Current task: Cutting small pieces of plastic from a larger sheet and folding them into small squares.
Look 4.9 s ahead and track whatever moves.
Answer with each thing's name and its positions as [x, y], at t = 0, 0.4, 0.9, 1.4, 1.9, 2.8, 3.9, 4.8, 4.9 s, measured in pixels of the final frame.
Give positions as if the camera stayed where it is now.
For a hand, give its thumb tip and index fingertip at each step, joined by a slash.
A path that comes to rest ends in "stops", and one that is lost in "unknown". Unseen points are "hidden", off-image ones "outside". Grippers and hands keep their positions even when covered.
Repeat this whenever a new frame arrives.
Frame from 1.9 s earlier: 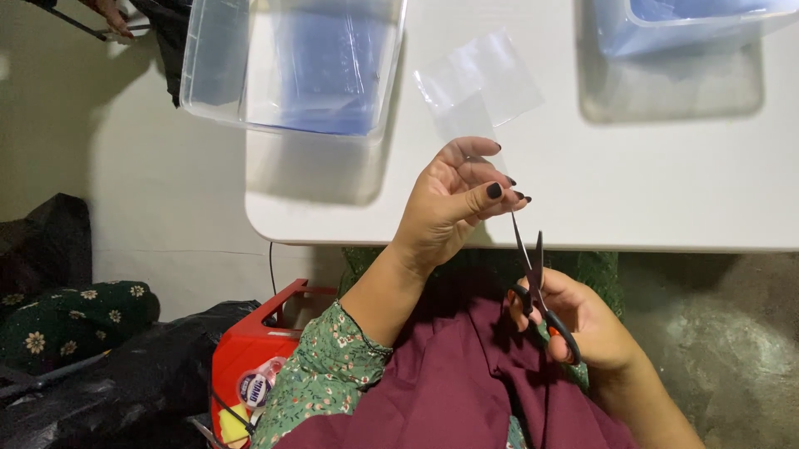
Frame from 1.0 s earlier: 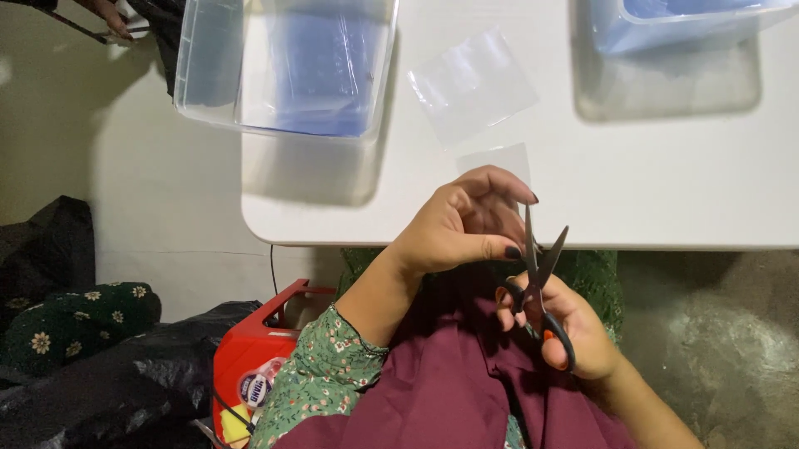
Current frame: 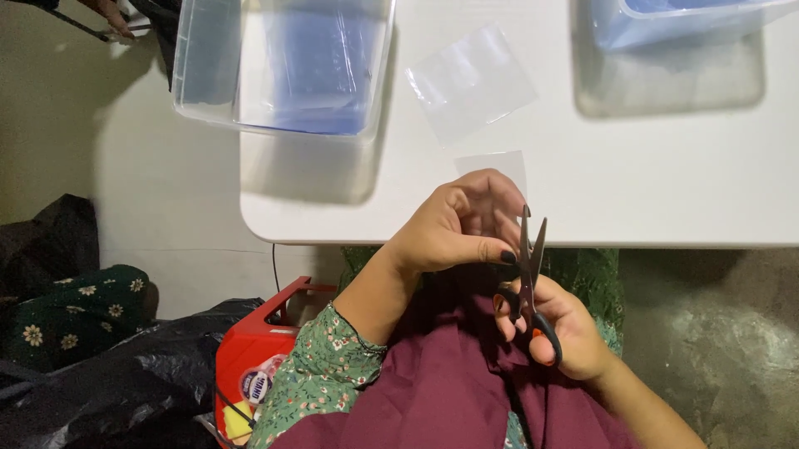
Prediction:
small folded clear plastic piece: [492, 202] [493, 206] [498, 218] [497, 223] [506, 228] [511, 232] [516, 234] [507, 234] [506, 233]
left hand: [514, 255]/[519, 216] [515, 255]/[519, 221] [515, 265]/[520, 232] [517, 267]/[518, 239] [522, 274]/[526, 240] [520, 278]/[528, 250] [519, 279]/[534, 251] [512, 215]/[524, 248] [512, 216]/[522, 247]
right hand: [542, 351]/[502, 301] [534, 344]/[502, 295] [537, 351]/[500, 274] [533, 351]/[502, 291] [543, 348]/[502, 287] [552, 349]/[499, 282] [550, 347]/[498, 273] [552, 343]/[503, 282] [551, 342]/[501, 297]

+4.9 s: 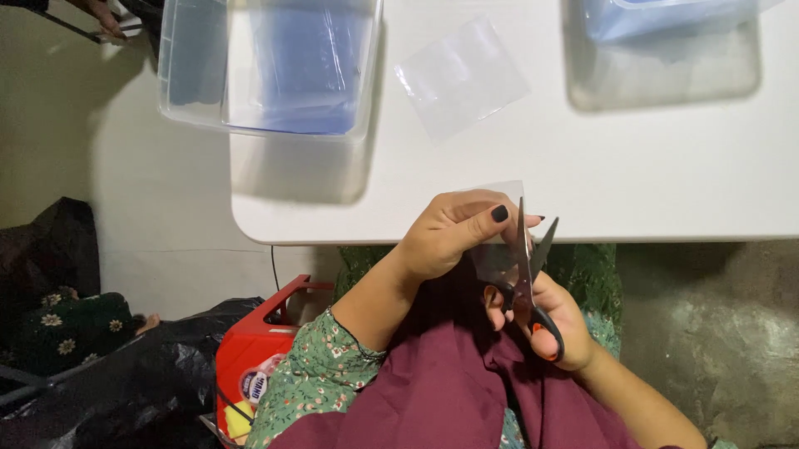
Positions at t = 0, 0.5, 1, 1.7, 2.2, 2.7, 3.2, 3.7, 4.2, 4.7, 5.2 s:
small folded clear plastic piece: [498, 232] [496, 231] [495, 233] [500, 246] [499, 246] [501, 248] [503, 250] stops
left hand: [504, 215]/[515, 246] [504, 211]/[514, 241] [504, 214]/[514, 247] [511, 232]/[518, 254] [509, 232]/[516, 254] [511, 235]/[518, 254] [516, 238]/[520, 260] [515, 240]/[520, 262] [522, 236]/[530, 260] [527, 239]/[535, 260] [524, 241]/[542, 256]
right hand: [544, 342]/[495, 296] [534, 340]/[501, 305] [532, 341]/[501, 306] [541, 344]/[501, 309] [532, 341]/[507, 312] [538, 345]/[502, 306] [534, 339]/[512, 313] [533, 341]/[504, 309] [545, 348]/[500, 306] stops

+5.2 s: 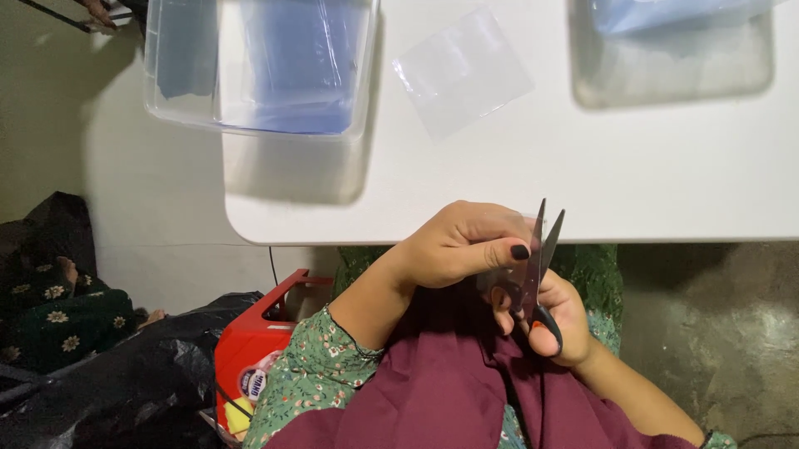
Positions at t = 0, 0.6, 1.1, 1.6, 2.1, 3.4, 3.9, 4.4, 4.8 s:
black and orange scissors: [532, 278] [533, 280] [533, 280] [660, 225] [660, 168] [656, 175] stops
small folded clear plastic piece: [508, 257] [509, 257] [508, 258] [512, 254] [524, 263] hidden hidden hidden hidden
clear rectangular plastic sheet: [463, 72] [463, 72] [463, 72] [463, 72] [463, 72] [464, 74] [494, 168] [476, 202] [508, 197]
left hand: [527, 245]/[546, 260] [531, 248]/[548, 262] [533, 246]/[549, 261] [522, 246]/[523, 264] [533, 273]/[513, 276] [495, 211]/[462, 120] [476, 239]/[477, 220] [444, 243]/[457, 249] [462, 192]/[451, 167]
right hand: [546, 351]/[502, 303] [542, 347]/[504, 307] [537, 344]/[509, 312] [650, 259]/[657, 231] [720, 199]/[710, 161] outside/[795, 41] unknown

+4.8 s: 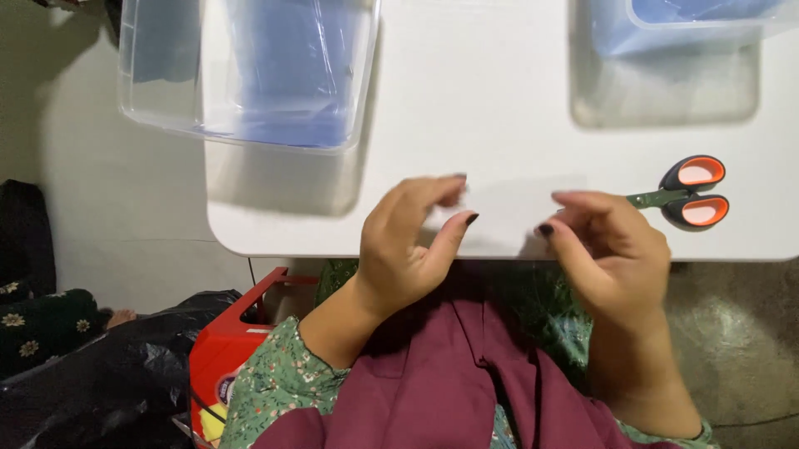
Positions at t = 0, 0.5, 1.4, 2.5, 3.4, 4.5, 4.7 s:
clear rectangular plastic sheet: [514, 218] [515, 195] [486, 189] [500, 190] [486, 197] stops
left hand: [467, 212]/[459, 187] [482, 252]/[473, 214] [475, 226]/[473, 213] [473, 222]/[470, 208] [474, 223]/[463, 211] [456, 222]/[467, 188] [457, 218]/[462, 188]
right hand: [551, 222]/[559, 201] [548, 250]/[574, 187] [505, 311]/[517, 197] [540, 227]/[577, 193] [493, 261]/[502, 210] [494, 257]/[490, 215] [491, 258]/[486, 215]

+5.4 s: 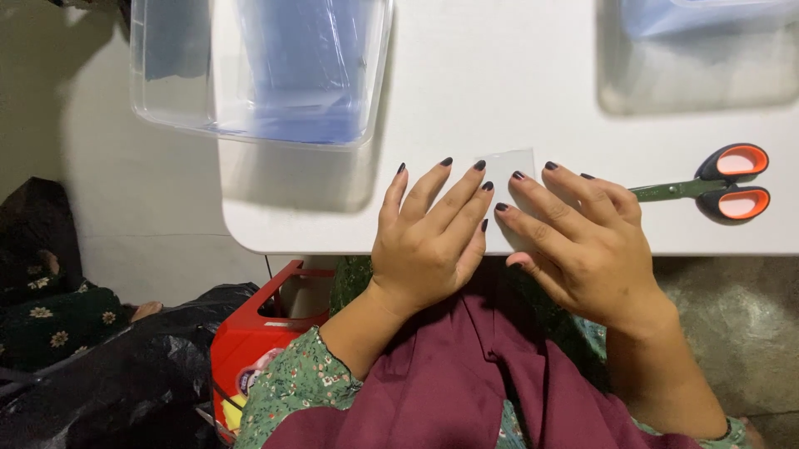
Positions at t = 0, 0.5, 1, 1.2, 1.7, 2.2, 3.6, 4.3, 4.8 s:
black and orange scissors: [680, 190] [680, 190] [680, 190] [680, 190] [715, 171] stops
clear rectangular plastic sheet: [502, 197] [502, 198] [504, 203] [508, 200] [511, 201] [512, 200] [517, 201] [524, 207] [524, 210]
left hand: [481, 221]/[490, 192] [491, 223]/[489, 195] [493, 221]/[487, 197] [493, 224]/[505, 202] [497, 223]/[505, 209] [496, 224]/[507, 208] [515, 218]/[511, 198] [515, 220]/[516, 203] [516, 222]/[517, 205]
right hand: [509, 255]/[505, 213] [510, 252]/[503, 213] [525, 261]/[522, 229] [524, 258]/[521, 226] [568, 225]/[571, 169] [534, 262]/[528, 224] [538, 232]/[532, 219] [545, 256]/[542, 258] [542, 258]/[533, 269]

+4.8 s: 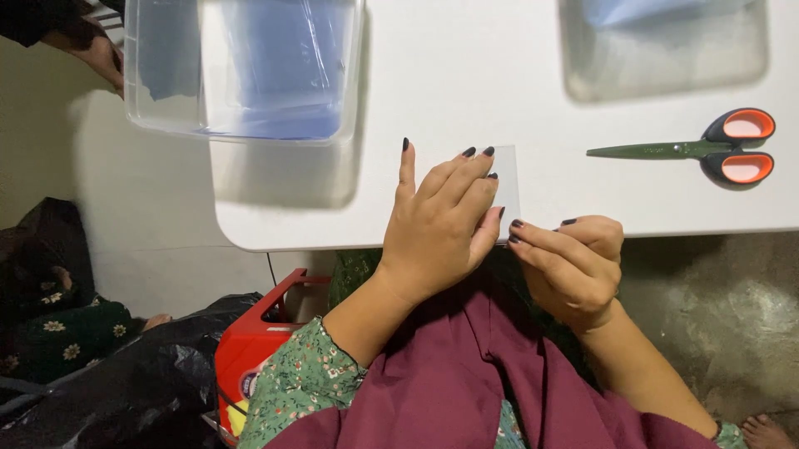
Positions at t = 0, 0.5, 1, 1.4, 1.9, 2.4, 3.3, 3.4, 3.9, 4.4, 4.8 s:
clear rectangular plastic sheet: [499, 195] [498, 191] [504, 197] [521, 218] [500, 254] [494, 242] [490, 241] [489, 240] [508, 238] [501, 242] [524, 237]
left hand: [494, 207]/[493, 191] [495, 206]/[493, 185] [520, 259]/[499, 188] [513, 255]/[513, 233] [502, 244]/[505, 248] [485, 210]/[491, 215] [487, 203]/[490, 212] [480, 200]/[483, 209] [481, 207]/[476, 218] [484, 224]/[498, 233] [476, 230]/[483, 238]
right hand: [518, 240]/[511, 251] [514, 231]/[513, 229] [523, 239]/[507, 237] [500, 260]/[510, 252] [510, 244]/[504, 241] [507, 223]/[500, 224] [500, 228]/[490, 225] [505, 232]/[498, 235] [550, 227]/[549, 236] [513, 218]/[510, 224] [558, 191]/[561, 199]

